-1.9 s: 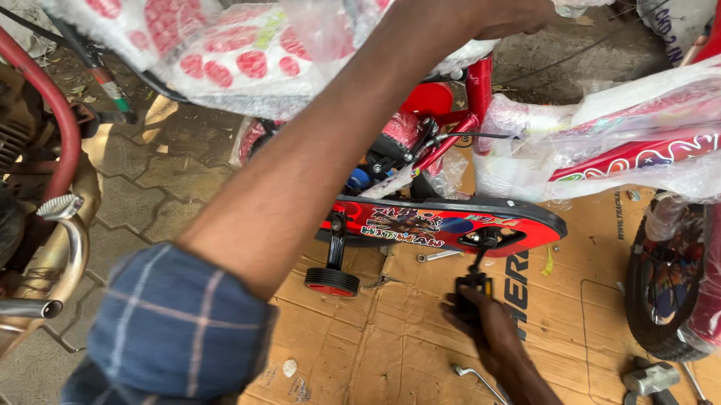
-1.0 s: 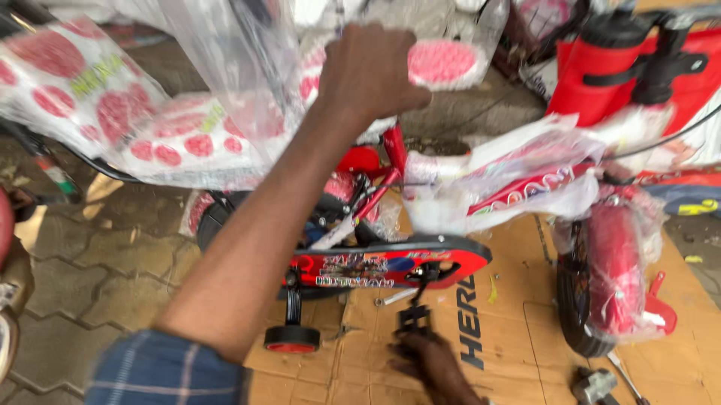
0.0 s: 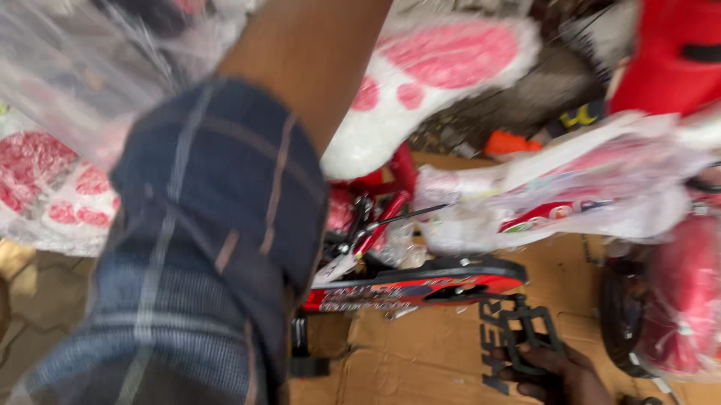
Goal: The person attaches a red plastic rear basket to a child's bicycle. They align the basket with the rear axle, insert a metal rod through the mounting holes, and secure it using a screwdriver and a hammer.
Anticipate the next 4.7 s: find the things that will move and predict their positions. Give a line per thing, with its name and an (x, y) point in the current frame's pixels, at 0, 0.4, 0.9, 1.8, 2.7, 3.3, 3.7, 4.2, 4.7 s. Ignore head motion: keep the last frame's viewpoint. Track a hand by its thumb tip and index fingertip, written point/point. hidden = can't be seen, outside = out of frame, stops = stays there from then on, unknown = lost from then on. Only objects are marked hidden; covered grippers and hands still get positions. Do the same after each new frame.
red child's bicycle: (417, 214) (422, 220) (427, 212) (401, 216) stops
black bicycle pedal: (530, 335) (538, 342) (546, 339) (528, 325) stops
yellow screwdriver with green handle: hidden hidden hidden outside outside (390, 393) (340, 399) (301, 401) (354, 370)
left hand: (414, 37)/outside (289, 110)/(256, 87) (278, 130)/(251, 109) outside (299, 287)/(260, 260) (324, 248)/(306, 235) stops
right hand: (529, 347)/(517, 337) (536, 350)/(524, 339) (539, 350)/(529, 340) outside outside outside/(417, 397) outside/(363, 392) (338, 395)/(316, 388) (376, 387)/(366, 389)

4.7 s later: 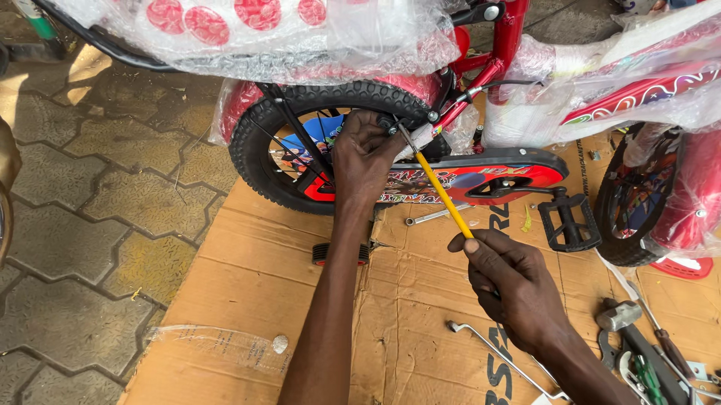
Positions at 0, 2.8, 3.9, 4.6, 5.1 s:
yellow screwdriver with green handle: (462, 225) (453, 365) stops
red plastic basket panel with white bear: hidden hidden (432, 291) (416, 268) (420, 270)
left hand: (406, 135)/(387, 124) (325, 136)/(296, 142) (398, 210)/(404, 210) (483, 250)/(483, 256) (490, 251)/(483, 250)

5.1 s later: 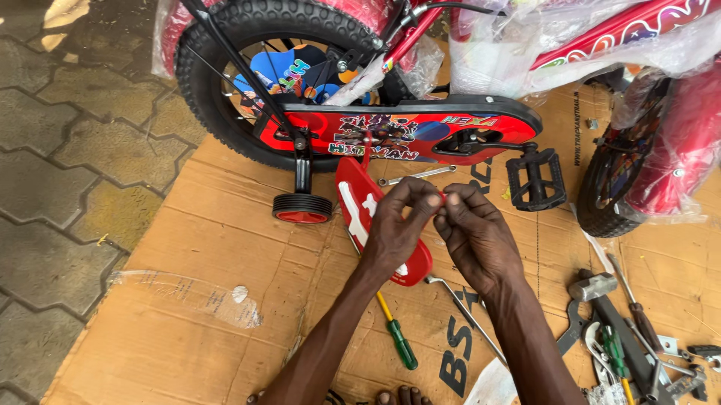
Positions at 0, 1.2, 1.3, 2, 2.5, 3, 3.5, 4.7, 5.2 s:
red plastic basket panel with white bear: (370, 219) (375, 221) (372, 221) (399, 246) (391, 231) (373, 250) (391, 282) (374, 301) (383, 301)
small silver bolt: (443, 197) (448, 202) (449, 204) (458, 213) (474, 206) (451, 215) hidden hidden hidden
small silver bolt: hidden hidden hidden (385, 145) (414, 157) (398, 165) (397, 190) (378, 193) (379, 193)
left hand: (438, 199)/(435, 200) (442, 195)/(442, 200) (443, 196)/(441, 200) (388, 161)/(364, 139) (413, 165)/(414, 148) (396, 174)/(389, 169) (398, 198)/(400, 186) (372, 188)/(387, 184) (373, 189)/(387, 186)
right hand: (456, 197)/(448, 192) (453, 209)/(442, 196) (450, 212)/(441, 197) (469, 214)/(461, 213) (482, 206)/(475, 201) (450, 218)/(450, 207) (454, 212)/(450, 213) (385, 195)/(374, 191) (385, 196)/(373, 190)

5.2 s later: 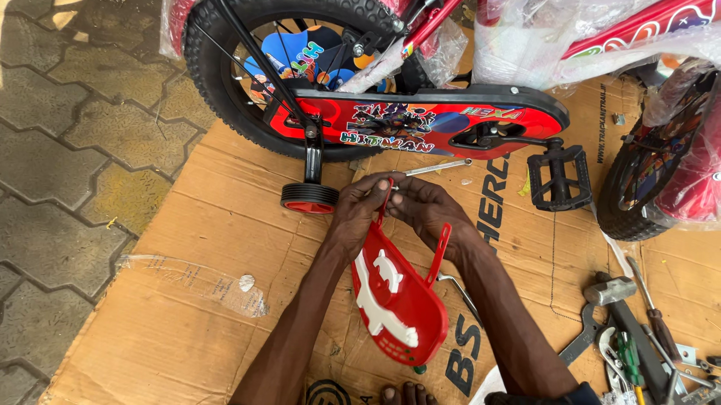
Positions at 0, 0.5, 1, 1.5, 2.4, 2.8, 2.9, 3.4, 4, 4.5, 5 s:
red child's bicycle: (473, 37) (473, 37) (473, 37) (473, 37) (473, 37) (473, 37) (473, 37) (473, 37) (473, 37) (471, 2) outside
red plastic basket panel with white bear: (394, 298) (402, 294) (407, 291) (397, 284) (393, 293) (394, 297) (394, 306) (401, 306) (425, 226) (379, 171) (373, 153)
small silver bolt: (394, 187) (395, 188) (394, 186) (398, 207) (405, 241) stops
left hand: (389, 183)/(403, 179) (390, 182)/(401, 178) (387, 182)/(399, 181) (383, 181)/(386, 182) (389, 197)/(381, 192) (386, 192)/(373, 192) (380, 190)/(372, 191) (395, 206)/(393, 208) (369, 54)/(369, 47) outside outside
right hand: (400, 189)/(387, 183) (400, 192)/(388, 183) (409, 187)/(395, 191) (396, 242)/(394, 233) (441, 252)/(440, 235) (441, 258)/(438, 243) (441, 261)/(437, 246) (450, 263)/(444, 251) (498, 157)/(495, 142) (418, 55)/(421, 43) outside/(393, 3)

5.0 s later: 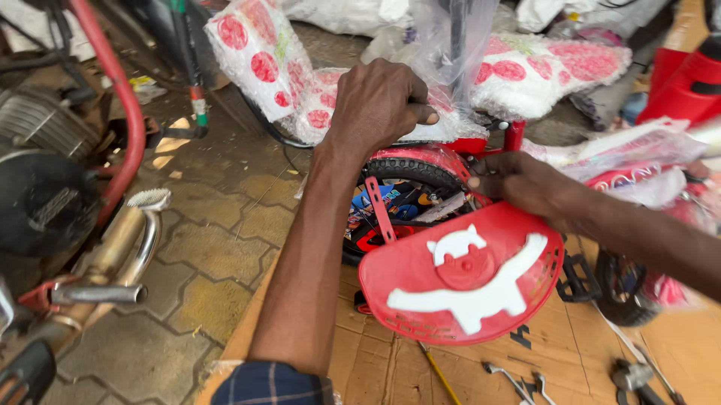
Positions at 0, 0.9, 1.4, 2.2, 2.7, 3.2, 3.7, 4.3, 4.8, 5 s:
red child's bicycle: (507, 174) (473, 160) stops
red plastic basket panel with white bear: (464, 276) (475, 243) (471, 229) (471, 206) (471, 204) (480, 189) (478, 141) (473, 151) (448, 206) (452, 194)
left hand: (433, 116)/(422, 102) (395, 165)/(394, 184) (389, 155)/(402, 166) (382, 147)/(401, 154) (384, 154)/(396, 145) (394, 153)/(392, 133) (411, 155)/(384, 129) (400, 151)/(402, 148) (401, 166)/(392, 152) (400, 178)/(383, 162)
right hand: (471, 183)/(470, 187) (491, 161)/(491, 164) (487, 157)/(487, 147) (486, 243)/(451, 194) (485, 246)/(445, 202) (518, 225)/(461, 173) (545, 149)/(482, 122) (542, 152)/(469, 132) (473, 245)/(439, 199) (463, 305)/(443, 277)

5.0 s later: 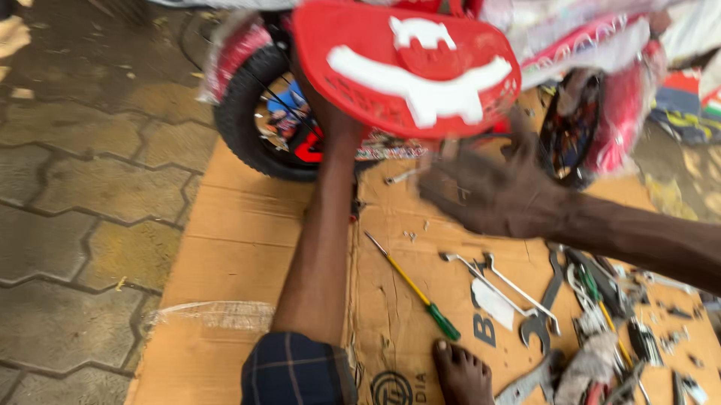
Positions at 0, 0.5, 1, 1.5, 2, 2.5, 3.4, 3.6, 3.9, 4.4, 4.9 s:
red plastic basket panel with white bear: (411, 70) (421, 74) (419, 72) (405, 60) (415, 93) (414, 95) (436, 81) (432, 82) (421, 97) (409, 91) (402, 96)
small silver bolt: (412, 236) (413, 195) (414, 127) (416, 1) (364, 6) (364, 11) hidden hidden hidden hidden hidden
left hand: (345, 52)/(319, 30) (337, 65)/(322, 48) (342, 46)/(333, 29) (273, 7)/outside (319, 15)/outside (325, 14)/outside outside (334, 6)/outside (336, 13)/(351, 6) (335, 26)/(347, 17) (336, 27)/(350, 21)
right hand: (435, 202)/(416, 173) (425, 242)/(421, 236) (427, 240)/(423, 232) (417, 30)/(410, 10) (376, 16)/(370, 7) (375, 15)/(371, 8) (364, 17)/(368, 24) (367, 17)/(368, 19) (363, 24)/(363, 22) (356, 20)/(358, 16) (349, 24)/(350, 21)

